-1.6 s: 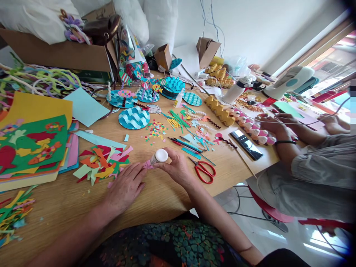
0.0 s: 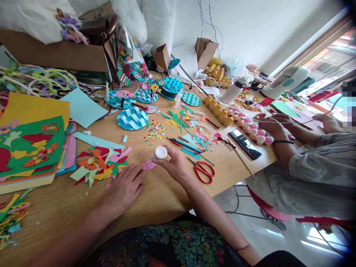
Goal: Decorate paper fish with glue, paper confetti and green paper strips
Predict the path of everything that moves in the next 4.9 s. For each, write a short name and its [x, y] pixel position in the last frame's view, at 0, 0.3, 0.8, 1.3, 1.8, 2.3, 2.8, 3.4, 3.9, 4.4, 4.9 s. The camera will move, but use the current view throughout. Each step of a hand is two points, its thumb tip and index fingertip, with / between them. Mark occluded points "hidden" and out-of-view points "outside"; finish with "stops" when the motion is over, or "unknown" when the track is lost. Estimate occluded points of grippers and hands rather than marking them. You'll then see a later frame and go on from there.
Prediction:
white glue bottle: [159, 154] [154, 155] [161, 156] [159, 160] [161, 157] [163, 154] [157, 153] [158, 152] [154, 154] [166, 151] [162, 157]
right hand: [152, 159]/[156, 158] [149, 160]/[153, 159] [154, 161]/[159, 159] [154, 164]/[158, 162] [154, 163]/[159, 161] [156, 159]/[162, 157] [152, 159]/[157, 154] [152, 157]/[156, 154] [148, 159]/[153, 156] [160, 156]/[165, 152] [156, 163]/[160, 160]

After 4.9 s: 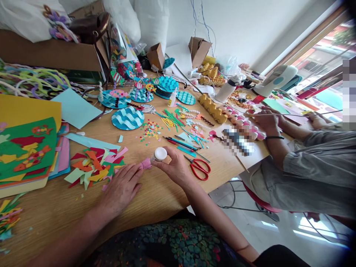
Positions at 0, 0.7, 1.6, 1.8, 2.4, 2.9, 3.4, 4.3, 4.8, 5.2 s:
white glue bottle: [158, 156] [150, 154] [156, 155] [160, 152] [159, 155] [157, 157] [158, 155] [154, 151] [151, 152] [148, 153]
right hand: [152, 161]/[157, 158] [143, 160]/[149, 156] [151, 161]/[156, 158] [153, 159]/[158, 156] [152, 161]/[156, 159] [151, 162]/[156, 160] [151, 161]/[156, 158] [148, 157]/[153, 154] [145, 158]/[150, 153] [143, 159]/[147, 156]

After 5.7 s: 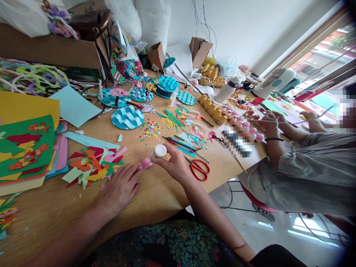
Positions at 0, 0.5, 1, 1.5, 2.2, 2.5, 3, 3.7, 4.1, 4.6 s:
white glue bottle: [158, 153] [155, 156] [152, 153] [152, 154] [149, 157] [150, 157] [166, 145] [182, 143] [168, 144] [157, 125]
left hand: [138, 182]/[144, 170] [138, 182]/[143, 170] [139, 181]/[144, 170] [138, 182]/[144, 170] [138, 181]/[144, 170] [138, 182]/[144, 171] [138, 182]/[143, 169] [137, 181]/[143, 170] [151, 168]/[151, 149] [151, 145]/[149, 132]
right hand: [153, 158]/[157, 155] [149, 162]/[154, 159] [145, 160]/[150, 156] [145, 162]/[150, 157] [142, 164]/[149, 162] [143, 163]/[149, 161] [163, 148]/[166, 144] [186, 142]/[186, 139] [174, 148]/[172, 146] [152, 139]/[151, 132]

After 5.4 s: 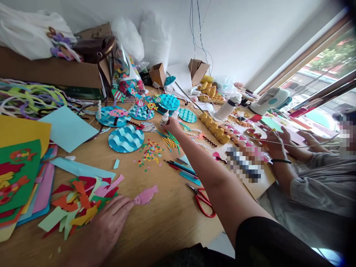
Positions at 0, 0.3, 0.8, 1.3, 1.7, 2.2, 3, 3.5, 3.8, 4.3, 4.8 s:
green paper confetti dot: hidden hidden hidden hidden hidden [150, 181] [147, 191] [143, 190] [143, 190] [142, 190] [140, 196]
left hand: [119, 212]/[137, 204] [125, 212]/[137, 203] [128, 211]/[139, 204] [126, 212]/[138, 204] [126, 212]/[139, 205] [136, 190]/[137, 183] [145, 191]/[143, 193] [144, 191]/[144, 192] [146, 192]/[144, 192] [140, 194]/[140, 191] [128, 212]/[140, 203]
right hand: [162, 126]/[165, 122] [173, 139]/[172, 140] [163, 151]/[160, 151] [162, 151]/[158, 154] [161, 152]/[160, 152] [149, 179]/[152, 179] [149, 187]/[149, 187] [149, 190]/[146, 193] [149, 191]/[147, 194] [147, 190]/[145, 192] [143, 195]/[143, 195]

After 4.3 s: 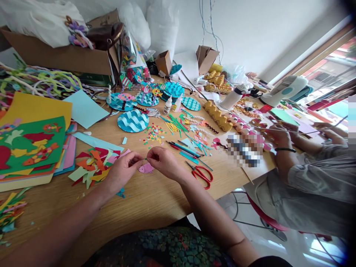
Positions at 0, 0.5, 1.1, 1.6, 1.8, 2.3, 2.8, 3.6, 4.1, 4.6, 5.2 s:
green paper confetti dot: [146, 159] [144, 166] hidden hidden hidden hidden [146, 167] stops
left hand: [144, 161]/[144, 161] [134, 176]/[144, 172] [134, 176]/[143, 173] [133, 176]/[144, 173] [134, 176]/[144, 173] [134, 177]/[144, 174] [132, 177]/[144, 173] stops
right hand: [150, 160]/[148, 161] [146, 165]/[147, 167] [147, 164]/[147, 166] [147, 164]/[147, 165] [146, 163]/[145, 164] [148, 164]/[145, 167] [154, 154]/[151, 156] [153, 145]/[151, 146] [154, 141]/[151, 142] [153, 136]/[150, 138] [150, 139]/[151, 139]

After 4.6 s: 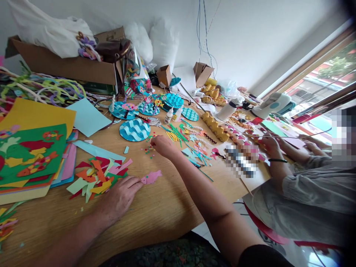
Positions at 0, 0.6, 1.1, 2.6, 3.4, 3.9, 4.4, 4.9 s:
yellow paper confetti dot: hidden hidden [156, 147] [154, 154] [153, 161] [150, 178] hidden hidden
left hand: [132, 188]/[145, 184] [133, 187]/[145, 185] [133, 185]/[144, 182] [157, 152]/[154, 158] [154, 163]/[151, 166] [138, 182]/[145, 184] [138, 186]/[147, 182] [137, 187]/[147, 182]
right hand: [155, 146]/[151, 147] [152, 148]/[152, 148] [159, 148]/[157, 149] [156, 155]/[155, 157] [155, 163]/[155, 166] [152, 178]/[150, 180] [149, 179]/[149, 181] [149, 179]/[150, 181]

